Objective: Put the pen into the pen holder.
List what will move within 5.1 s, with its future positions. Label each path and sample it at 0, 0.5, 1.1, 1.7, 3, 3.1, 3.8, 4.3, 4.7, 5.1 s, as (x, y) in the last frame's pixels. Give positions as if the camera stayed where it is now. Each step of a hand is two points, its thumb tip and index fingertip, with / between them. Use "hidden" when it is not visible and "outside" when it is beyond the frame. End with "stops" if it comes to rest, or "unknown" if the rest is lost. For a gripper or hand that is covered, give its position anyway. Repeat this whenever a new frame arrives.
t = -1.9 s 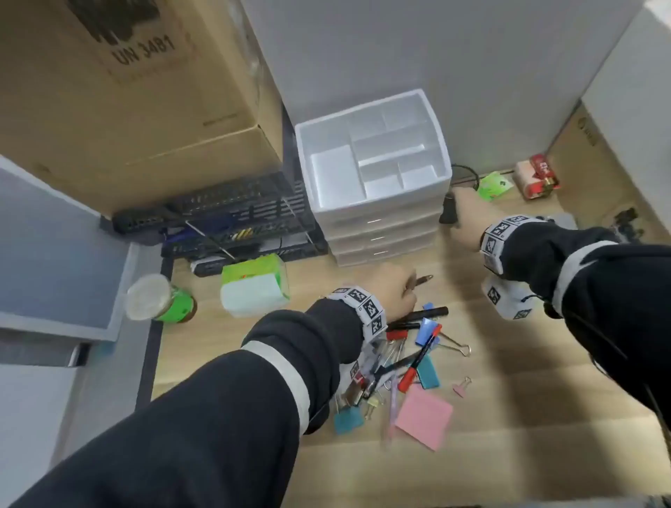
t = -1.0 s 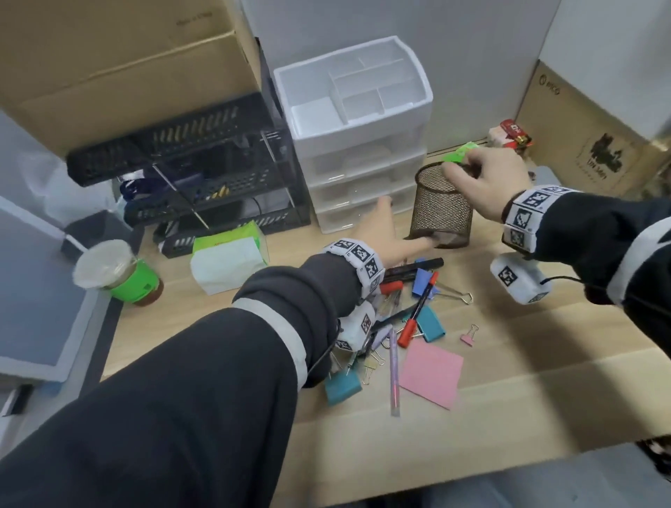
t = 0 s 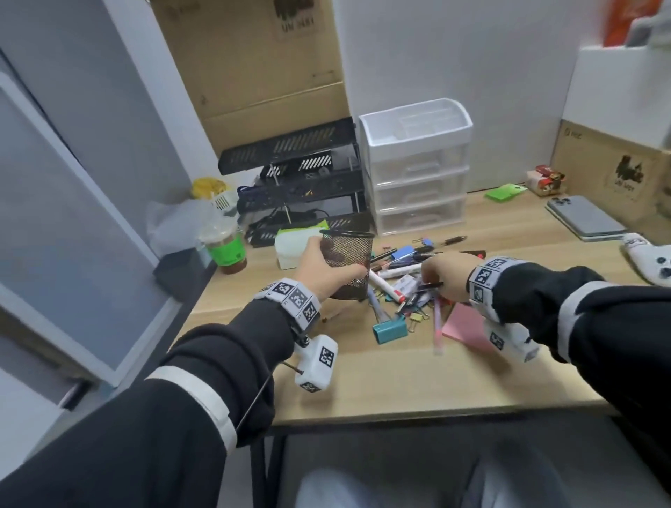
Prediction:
black mesh pen holder: (347, 264) (368, 256) (381, 258) (399, 258) (351, 260) (351, 262) (348, 265) (347, 267) (369, 265) (375, 269)
black marker with red cap: (460, 283) (460, 283) (440, 251) (426, 225) (370, 241) (371, 241) (368, 245) (367, 244) (367, 240) (379, 251)
pink pen and black pen bunch: (437, 323) (437, 323) (437, 323) (437, 323) hidden hidden (401, 290) (395, 247) (408, 157) (376, 210)
left hand: (361, 271)/(335, 249) (383, 264)/(351, 236) (398, 267)/(365, 239) (421, 278)/(391, 241) (367, 273)/(333, 240) (369, 273)/(334, 241) (365, 275)/(330, 243) (365, 277)/(332, 250) (386, 281)/(354, 250) (395, 281)/(363, 251)
right hand: (440, 291)/(428, 285) (436, 244)/(436, 245) (441, 260)/(443, 255) (412, 211)/(421, 198) (412, 263)/(410, 262) (413, 290)/(400, 281) (400, 299)/(403, 298) (390, 245)/(397, 247) (408, 144)/(404, 147) (371, 200)/(368, 200)

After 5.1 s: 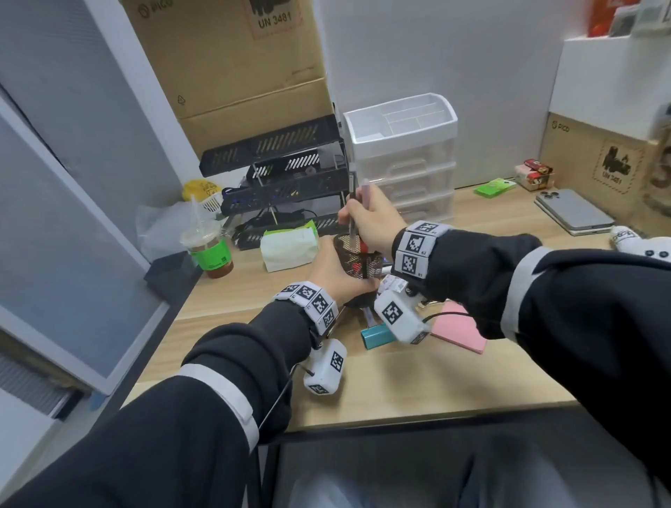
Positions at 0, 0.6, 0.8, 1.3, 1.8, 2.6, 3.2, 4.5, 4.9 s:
black mesh pen holder: (360, 270) (337, 263) (305, 266) (287, 281) (289, 283) (303, 297) (319, 301) (315, 309) (316, 305)
black marker with red cap: (364, 251) (350, 242) (318, 243) (296, 257) (297, 260) (313, 280) (324, 287) (315, 283) (317, 282)
pink pen and black pen bunch: (359, 209) (347, 219) (320, 225) (301, 239) (300, 244) (322, 265) hidden hidden hidden
red-capped white marker and blue pen bunch: (367, 294) (367, 294) (367, 294) (367, 294) (367, 294) (349, 256) (320, 231) (297, 266) (297, 261)
red-capped white marker and black pens bunch: (389, 270) (389, 270) (389, 270) (389, 270) (389, 270) (389, 270) (389, 270) (389, 270) (368, 248)
left hand: (380, 282)/(348, 252) (358, 273)/(323, 242) (327, 277)/(290, 244) (304, 290)/(271, 260) (311, 293)/(274, 264) (325, 311)/(290, 273) (343, 319)/(304, 262) (331, 288)/(309, 269) (334, 283)/(300, 249)
right hand: (352, 199)/(350, 199) (350, 191)/(346, 183) (357, 223)/(350, 220) (349, 319)/(330, 319) (343, 241)/(352, 254) (357, 269)/(361, 258) (317, 211)/(316, 215) (405, 276)/(392, 260) (383, 255)/(387, 253)

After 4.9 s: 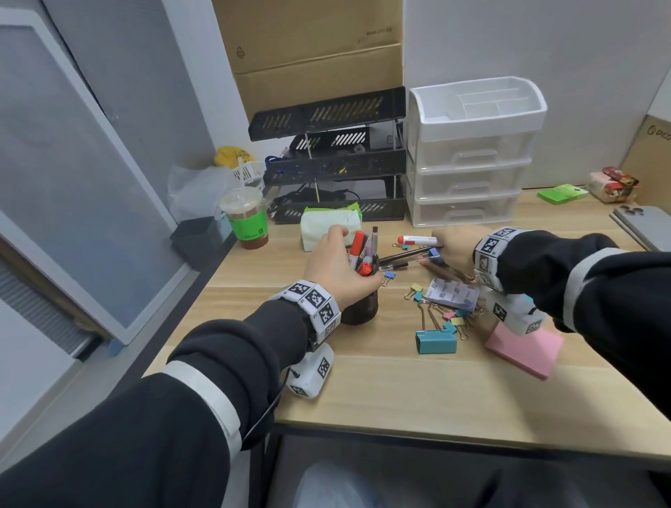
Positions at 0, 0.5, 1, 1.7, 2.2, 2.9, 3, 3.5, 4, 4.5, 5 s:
black mesh pen holder: (361, 295) (360, 296) (364, 290) (388, 295) (388, 298) (369, 282) (370, 284) stops
black marker with red cap: (365, 270) (365, 272) (368, 269) (388, 273) (383, 274) (368, 260) (369, 262) stops
red-capped white marker and blue pen bunch: (356, 246) (355, 247) (358, 246) hidden hidden (364, 235) stops
red-capped white marker and black pens bunch: (419, 241) (394, 256) (421, 158) (405, 198) (405, 232) (386, 242) stops
black marker and pencil bunch: (503, 263) (503, 263) (503, 263) (503, 263) (503, 263) (503, 263) (502, 264) (490, 255) (476, 268) (437, 243) (436, 245)
left hand: (384, 274)/(350, 232) (383, 272)/(341, 231) (388, 272)/(339, 227) (412, 286)/(368, 239) (413, 290)/(379, 245) (390, 277)/(374, 245) (390, 279)/(374, 253) (392, 279)/(376, 252) stops
right hand: (436, 251)/(440, 249) (411, 275)/(412, 264) (404, 183)/(413, 188) (375, 210)/(375, 210) (385, 207)/(384, 196) (499, 238)/(495, 232) (506, 260)/(500, 245) (500, 276)/(493, 263) (498, 284)/(494, 277) (443, 251)/(447, 253) (433, 264)/(447, 259)

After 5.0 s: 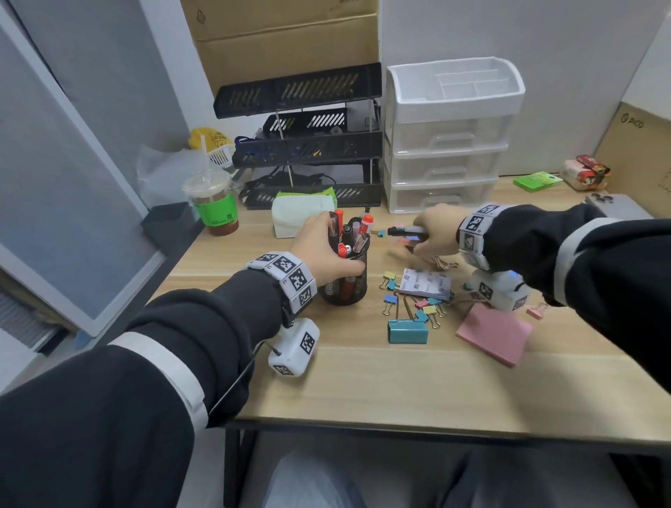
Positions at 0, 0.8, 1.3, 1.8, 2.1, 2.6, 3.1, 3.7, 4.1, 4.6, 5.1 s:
black mesh pen holder: (345, 272) (364, 275) (362, 274) (364, 276) (362, 279) (361, 281) (362, 282) (361, 273) (363, 265) (364, 266) (365, 270)
black marker with red cap: (344, 250) (363, 253) (366, 246) (358, 254) (361, 256) (363, 259) (351, 257) (354, 248) stops
red-capped white marker and black pens bunch: (363, 228) hidden hidden hidden (385, 232) hidden hidden (380, 227) (381, 220) stops
black marker and pencil bunch: (409, 231) (414, 165) (391, 162) (392, 167) (386, 145) (355, 193) (365, 242) (362, 220) (362, 215) (362, 216) hidden
slim black pen: (459, 233) (459, 233) (459, 233) (459, 233) (459, 233) (459, 233) (459, 233) (459, 233) (447, 232) (462, 233) (395, 150)
left hand: (367, 266)/(346, 236) (396, 268)/(371, 237) (399, 255)/(375, 232) (387, 279)/(359, 229) (384, 283)/(355, 242) (384, 283)/(355, 234) (386, 281)/(352, 231) (388, 263)/(359, 227) (386, 257)/(360, 221) (386, 258)/(359, 222) (389, 261)/(357, 228)
right hand: (407, 251)/(421, 246) (403, 133)/(400, 147) (374, 141)/(367, 150) (375, 161)/(367, 197) (364, 144)/(363, 170) (341, 202)/(356, 212) (345, 200)/(355, 209) (498, 195)/(501, 202) (467, 241)/(461, 243) (486, 237)/(472, 228) (378, 162)/(388, 130)

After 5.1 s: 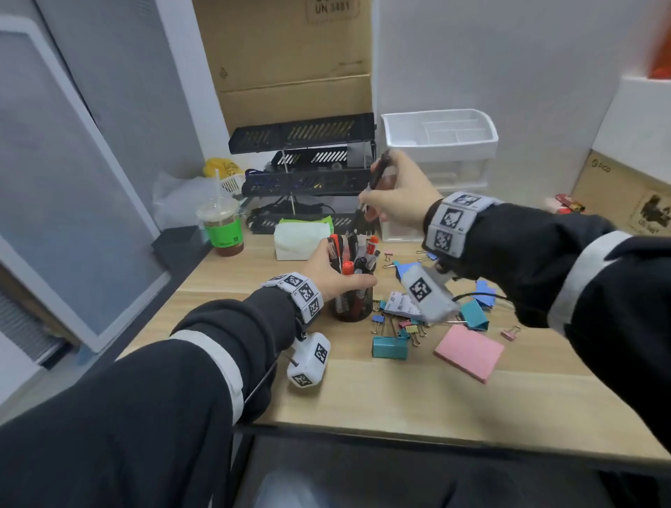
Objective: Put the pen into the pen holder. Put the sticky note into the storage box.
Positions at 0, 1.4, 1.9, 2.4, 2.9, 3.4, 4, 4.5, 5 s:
black mesh pen holder: (353, 290) (419, 245) (519, 238) (497, 229) (490, 224) (500, 214) stops
black marker with red cap: (348, 268) (424, 211) (509, 204) (492, 193) hidden hidden hidden hidden hidden
red-capped white marker and black pens bunch: (371, 247) (451, 189) hidden hidden hidden hidden hidden hidden hidden
left hand: (374, 282)/(348, 253) (436, 241)/(420, 209) (470, 233)/(447, 208) (450, 219)/(437, 209) (403, 218)/(397, 222) (407, 224)/(373, 206) (391, 221)/(365, 223) (388, 234)/(370, 231) (402, 263)/(394, 257)
right hand: (364, 196)/(373, 170) (411, 229)/(420, 200) (497, 213)/(534, 201) (490, 202)/(521, 196) (492, 200)/(492, 201) (466, 216)/(473, 215) (475, 224)/(481, 226) (477, 234)/(483, 242) (476, 298)/(481, 282)

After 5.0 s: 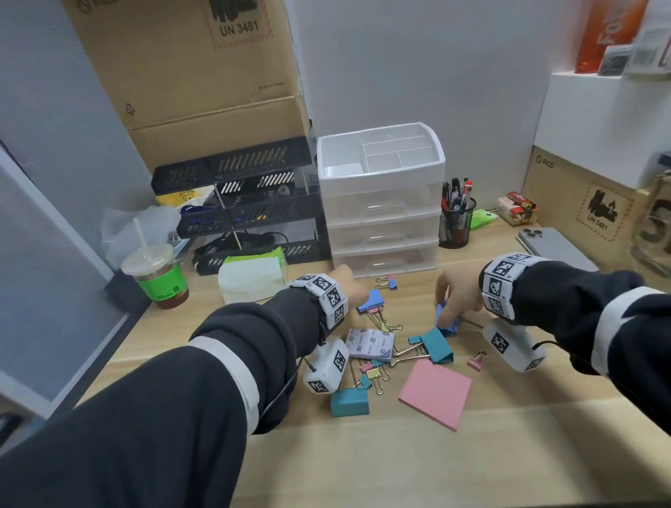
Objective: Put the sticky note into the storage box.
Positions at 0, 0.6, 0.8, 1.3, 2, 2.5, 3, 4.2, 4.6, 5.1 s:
pink sticky note pad: (435, 393) (435, 393) (434, 389) (432, 385) (404, 305) (382, 284) (372, 272) (356, 192) (339, 167) (340, 176)
pale purple printed sticky note pad: (370, 345) (370, 345) (380, 347) (362, 348) (357, 322) (361, 290) (360, 264) (351, 180) (337, 158) (336, 168)
left hand: (357, 296)/(350, 288) (355, 363)/(365, 331) (358, 369)/(362, 335) (346, 360)/(353, 329) (335, 340)/(357, 313) (332, 304)/(341, 280) (335, 270)/(341, 267) (337, 175)/(329, 176) (321, 168)/(318, 160) (324, 171)/(319, 161)
right hand: (438, 326)/(441, 304) (418, 400)/(411, 362) (430, 415)/(410, 366) (422, 403)/(413, 367) (414, 296)/(415, 304) (379, 296)/(368, 285) (375, 291)/(363, 260) (363, 183)/(364, 168) (348, 154)/(345, 147) (348, 173)/(343, 164)

